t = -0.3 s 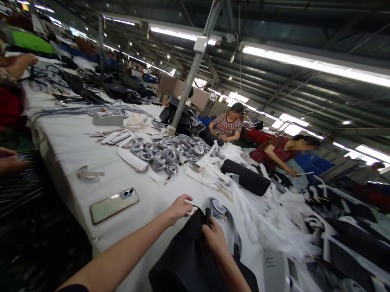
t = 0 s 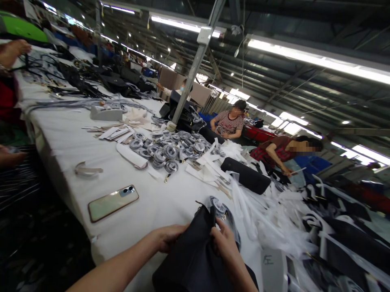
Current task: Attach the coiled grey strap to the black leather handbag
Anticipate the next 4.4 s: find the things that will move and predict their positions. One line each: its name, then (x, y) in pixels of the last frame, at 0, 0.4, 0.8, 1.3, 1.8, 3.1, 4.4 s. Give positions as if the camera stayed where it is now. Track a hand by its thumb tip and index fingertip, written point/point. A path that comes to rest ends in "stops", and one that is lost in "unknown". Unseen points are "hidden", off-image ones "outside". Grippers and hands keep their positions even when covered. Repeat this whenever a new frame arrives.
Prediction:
black leather handbag: (195, 261) (192, 259) (192, 263) (192, 269) (181, 262) (195, 247) (199, 263)
left hand: (194, 223)/(193, 242) (192, 222)/(192, 229) (196, 224)/(198, 239) (193, 238)/(195, 236) (178, 229)/(184, 224) (180, 252)/(189, 242) (202, 244)/(203, 230)
right hand: (211, 230)/(208, 216) (207, 227)/(212, 211) (205, 229)/(205, 212) (204, 229)/(201, 216) (184, 247)/(180, 226) (190, 219)/(186, 211) (203, 212)/(199, 206)

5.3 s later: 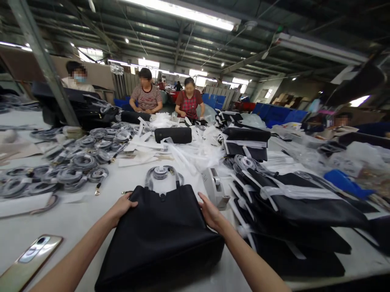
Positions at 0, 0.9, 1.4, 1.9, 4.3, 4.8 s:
black leather handbag: (161, 234) (175, 230) (177, 230) (168, 232) (157, 237) (159, 237)
left hand: (139, 204)/(139, 195) (183, 192)/(184, 192) (204, 198)/(198, 204) (205, 195)/(201, 199) outside/(107, 228) outside/(128, 235)
right hand: (200, 193)/(194, 196) (213, 259)/(210, 238) (217, 260)/(214, 245) (241, 225)/(225, 224) unknown

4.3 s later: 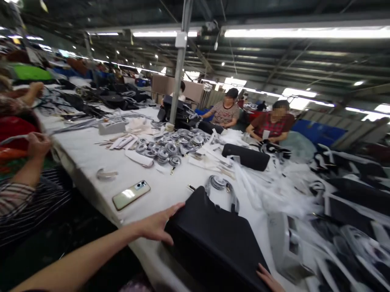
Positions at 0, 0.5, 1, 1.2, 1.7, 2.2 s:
black leather handbag: (216, 242) (220, 242) (216, 240) (216, 242) (212, 244) (209, 250)
left hand: (173, 248)/(182, 204) (169, 247)/(197, 221) (174, 244)/(192, 223) (170, 246)/(193, 224) (187, 219)/(182, 222) (185, 219)/(180, 222)

